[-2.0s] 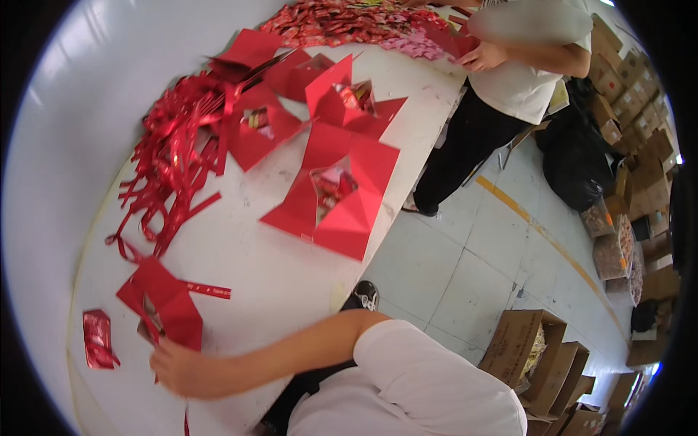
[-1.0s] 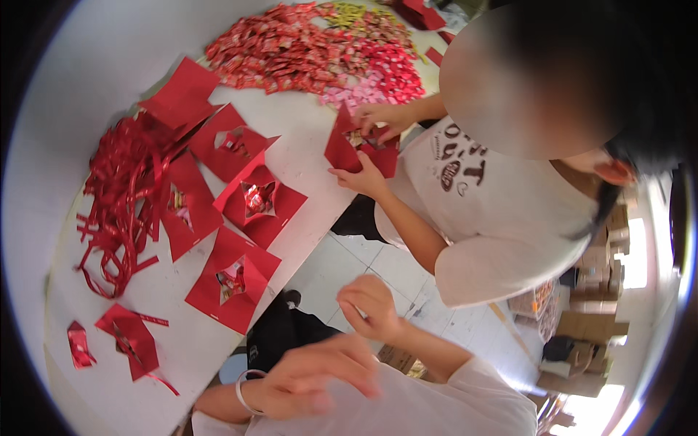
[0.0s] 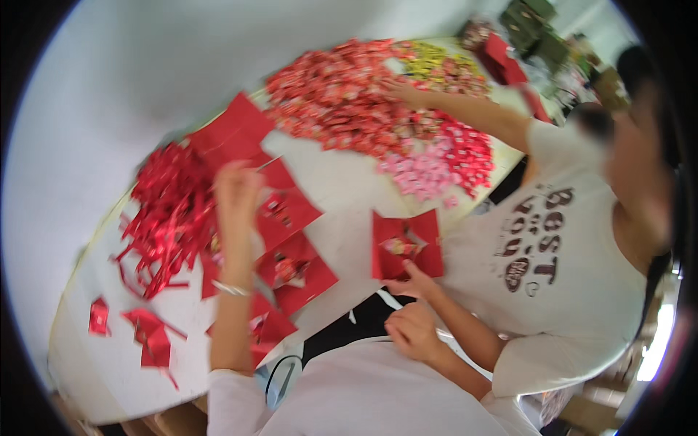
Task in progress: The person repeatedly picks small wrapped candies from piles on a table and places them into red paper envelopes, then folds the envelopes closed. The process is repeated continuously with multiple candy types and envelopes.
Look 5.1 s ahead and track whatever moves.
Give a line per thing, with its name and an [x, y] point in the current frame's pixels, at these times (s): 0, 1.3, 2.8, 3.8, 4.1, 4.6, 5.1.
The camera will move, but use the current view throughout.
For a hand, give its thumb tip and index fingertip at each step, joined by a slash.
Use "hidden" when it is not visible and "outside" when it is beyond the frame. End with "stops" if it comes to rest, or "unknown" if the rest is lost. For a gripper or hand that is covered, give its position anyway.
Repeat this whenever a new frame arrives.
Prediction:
red paper envelope: [231, 133] [190, 173] [209, 170] [345, 229] [336, 248] [382, 251] [444, 218]
left hand: [252, 181]/[242, 168] [167, 222]/[157, 221] [178, 220]/[175, 214] [291, 264]/[289, 247] [293, 288]/[292, 272] [358, 269]/[347, 216] [445, 234]/[440, 180]
right hand: [388, 328]/[391, 324] [377, 289]/[379, 288] [377, 290]/[379, 289] [411, 228]/[429, 199] [426, 234]/[397, 228] [435, 239]/[428, 215] [478, 190]/[461, 181]

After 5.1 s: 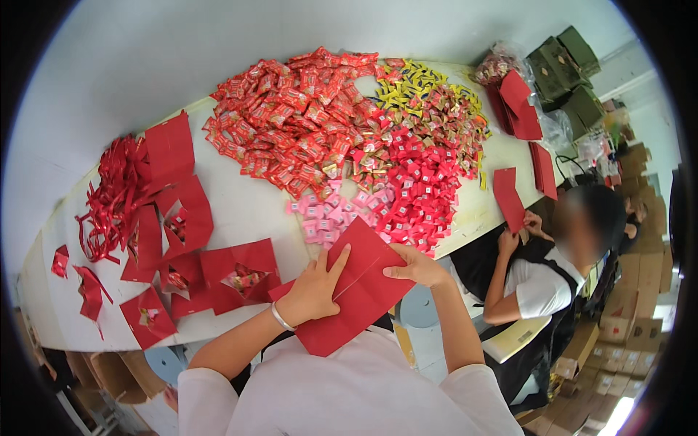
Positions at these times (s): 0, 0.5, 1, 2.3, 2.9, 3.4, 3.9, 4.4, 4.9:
red paper envelope: [347, 286] [362, 252] [334, 263] [343, 255] [353, 226] [365, 187] [367, 192] [371, 215] [373, 255]
bunch of red candy packets: hidden hidden hidden hidden [411, 129] [393, 153] [371, 182] [388, 234] [385, 265]
left hand: [332, 306]/[344, 246] [342, 254]/[328, 217] [324, 282]/[281, 246] [325, 269]/[302, 250] [331, 233]/[307, 218] [351, 197]/[325, 185] [356, 196]/[321, 186] [354, 211]/[333, 175] [361, 249]/[340, 222]
right hand: [382, 273]/[372, 253] [354, 273]/[352, 258] [362, 265]/[366, 229] [304, 126]/[309, 111] [411, 111]/[410, 110] [374, 184]/[371, 168] [372, 174]/[366, 170] [401, 232]/[387, 220] [394, 267]/[382, 259]

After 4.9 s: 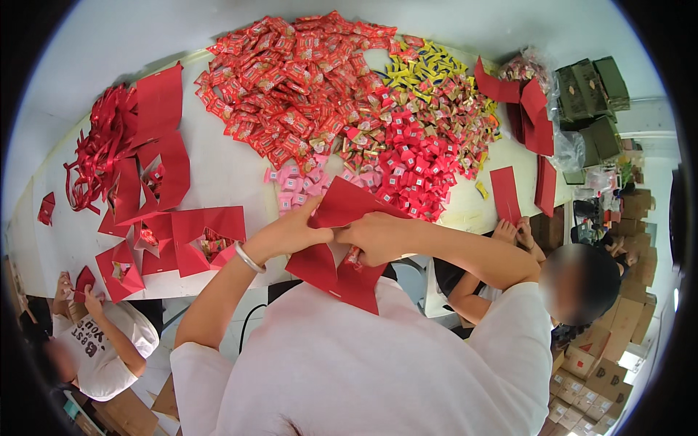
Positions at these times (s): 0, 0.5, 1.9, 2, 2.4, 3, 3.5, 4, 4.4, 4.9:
red paper envelope: [342, 244] [321, 255] [334, 218] [331, 215] [338, 215] [328, 197] [347, 185] [351, 180] [338, 200] [333, 196]
bunch of red candy packets: [353, 257] [350, 291] [343, 226] [340, 222] [345, 224] [333, 195] [340, 189] [335, 193] [331, 195] [325, 192]
left hand: [329, 237]/[316, 201] [290, 249]/[286, 214] [320, 225]/[298, 193] [317, 223]/[294, 191] [321, 224]/[299, 192] [318, 209]/[297, 184] [331, 193]/[308, 174] [336, 181]/[313, 167] [314, 200]/[284, 188] [305, 195]/[275, 178]
right hand: [362, 261]/[352, 249] [360, 287]/[353, 277] [347, 216]/[350, 198] [341, 212]/[343, 196] [334, 217]/[334, 202] [332, 201]/[339, 181] [348, 173]/[354, 166] [342, 182]/[344, 175] [399, 92]/[400, 80] [362, 77]/[367, 71]

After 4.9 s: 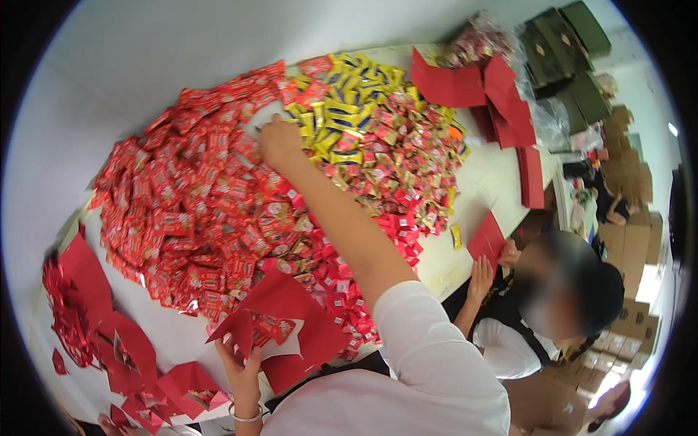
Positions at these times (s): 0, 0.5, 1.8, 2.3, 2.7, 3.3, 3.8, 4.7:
red paper envelope: [280, 330] [291, 332] [288, 327] [292, 366] [287, 359] [217, 359] [232, 365] outside
bunch of red candy packets: [270, 329] [283, 331] hidden hidden hidden [216, 366] [224, 371] hidden
handful of yellow and red-gold candies: hidden [424, 152] [294, 328] [298, 356] [280, 373] [230, 376] [237, 376] [240, 427]
small pink and red candies: hidden hidden hidden hidden hidden hidden [288, 299] [243, 425]
left hand: [252, 350]/[218, 332] [262, 349]/[227, 331] [277, 334]/[243, 309] [287, 360]/[256, 330] [276, 371]/[239, 343] [214, 398]/[189, 384] [219, 397]/[192, 384] [230, 434]/[220, 419]
right hand: [263, 148]/[267, 135] [400, 145]/[411, 145] [282, 328]/[281, 313] [310, 359]/[300, 340] [286, 387]/[275, 371] [360, 205]/[363, 192] [294, 301]/[289, 287] outside/[250, 427]

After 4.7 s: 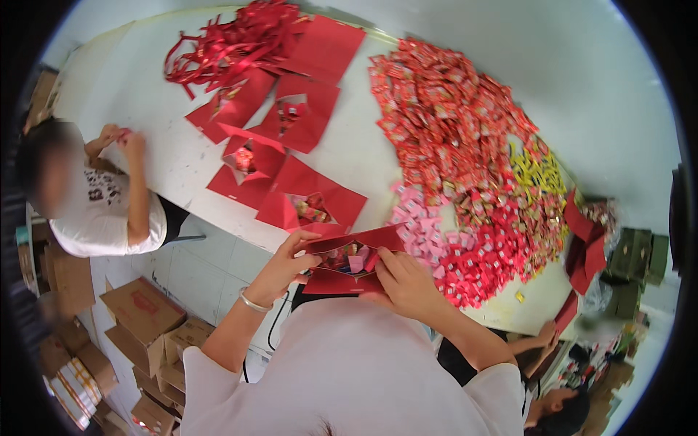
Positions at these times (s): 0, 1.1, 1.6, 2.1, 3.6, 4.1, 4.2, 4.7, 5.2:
red paper envelope: [349, 259] hidden [150, 94] [150, 94] hidden hidden hidden hidden hidden
red paper envelope: [325, 49] [325, 49] [321, 57] [349, 41] [397, 220] [398, 230] [397, 234] [401, 224] [391, 277]
left hand: [319, 258]/[319, 239] [152, 178]/[148, 178] [320, 69]/[300, 40] [333, 35]/[319, 22] [391, 223]/[369, 173] [369, 220]/[383, 179] [369, 226]/[384, 197] [388, 228]/[379, 196] [354, 280]/[367, 257]
right hand: [366, 294]/[378, 264] [443, 226]/[451, 212] [448, 249]/[456, 238] [415, 153]/[439, 130] [396, 224]/[445, 200] [414, 245]/[441, 217] [411, 251]/[439, 221] [410, 244]/[439, 212] [421, 285]/[413, 268]

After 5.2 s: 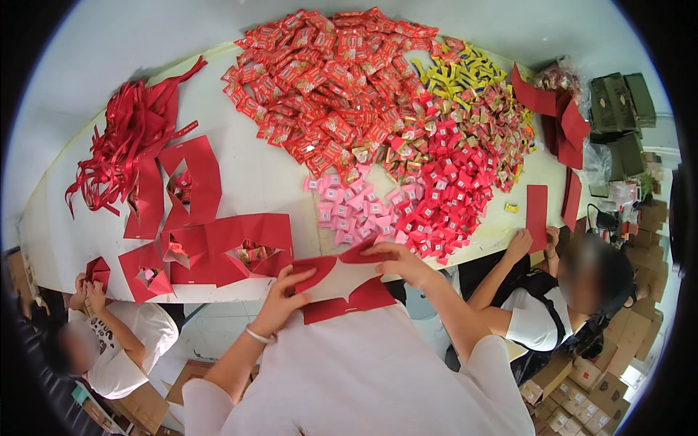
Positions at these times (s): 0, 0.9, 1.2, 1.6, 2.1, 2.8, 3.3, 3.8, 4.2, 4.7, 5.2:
red paper envelope: [340, 281] [342, 284] [353, 276] [379, 210] [377, 192] [379, 186] [369, 175] [385, 226] [383, 219] [381, 219] [378, 212]
bunch of red candy packets: hidden hidden [357, 110] [439, 174] [385, 205] [377, 182] [373, 169] [385, 225] [382, 218] [381, 218] [376, 212]
handful of yellow and red-gold candies: hidden hidden hidden hidden hidden hidden hidden hidden [434, 72] [477, 101] [440, 110]
left hand: [309, 300]/[312, 271] [318, 299]/[312, 275] [331, 291]/[326, 265] [364, 223]/[360, 195] [355, 205]/[348, 186] [355, 196]/[350, 171] [353, 195]/[347, 161] [355, 235]/[353, 204] [354, 231]/[351, 199] [356, 229]/[352, 198] [352, 225]/[348, 191]
right hand: [376, 271]/[364, 255] [349, 128]/[351, 114] [358, 120]/[361, 109] [411, 180]/[431, 149] [389, 213]/[382, 193] [391, 206]/[389, 186] [379, 194]/[382, 188] [421, 88]/[432, 92] [428, 79]/[432, 73] [468, 93]/[474, 105] [437, 109]/[444, 102]

